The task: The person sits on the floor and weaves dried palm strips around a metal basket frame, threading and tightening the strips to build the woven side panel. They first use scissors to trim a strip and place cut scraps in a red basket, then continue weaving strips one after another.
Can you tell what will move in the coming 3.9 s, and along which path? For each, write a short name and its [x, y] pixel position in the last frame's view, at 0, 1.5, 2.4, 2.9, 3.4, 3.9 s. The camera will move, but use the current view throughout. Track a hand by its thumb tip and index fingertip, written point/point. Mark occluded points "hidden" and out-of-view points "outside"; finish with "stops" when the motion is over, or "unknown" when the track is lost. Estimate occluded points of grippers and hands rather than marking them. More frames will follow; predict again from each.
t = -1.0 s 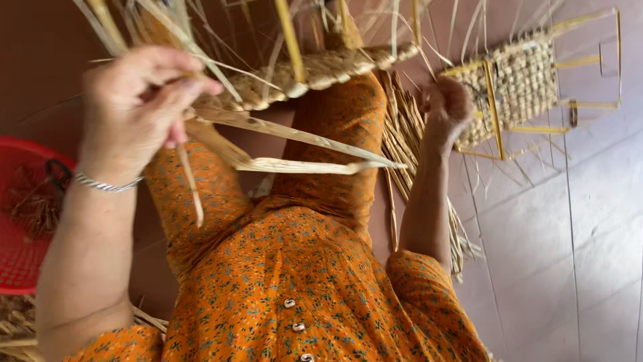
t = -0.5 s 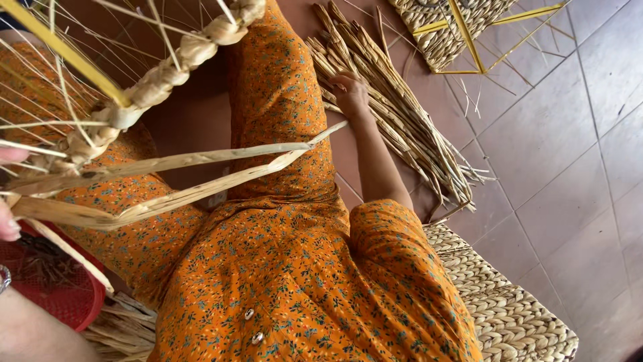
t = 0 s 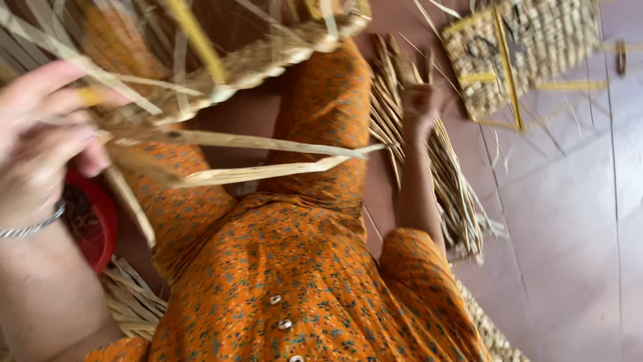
yellow metal basket frame with a narrow woven panel and loose strip ends: [211, 60] [197, 24] [195, 15] [222, 24] [221, 28] [215, 20]
single dried palm strip: [408, 75] [142, 101] [176, 88] [221, 114] [224, 114] [208, 102]
left hand: [85, 127]/[78, 70] [154, 109]/[144, 117] [164, 81]/[159, 77] [180, 80]/[172, 80] [186, 86]/[177, 86] [158, 66]/[154, 80]
right hand: [426, 80]/[415, 81] [170, 104]/[180, 92] [181, 90]/[184, 69] [208, 167]/[184, 144] [200, 171]/[180, 140] [179, 134]/[160, 96]

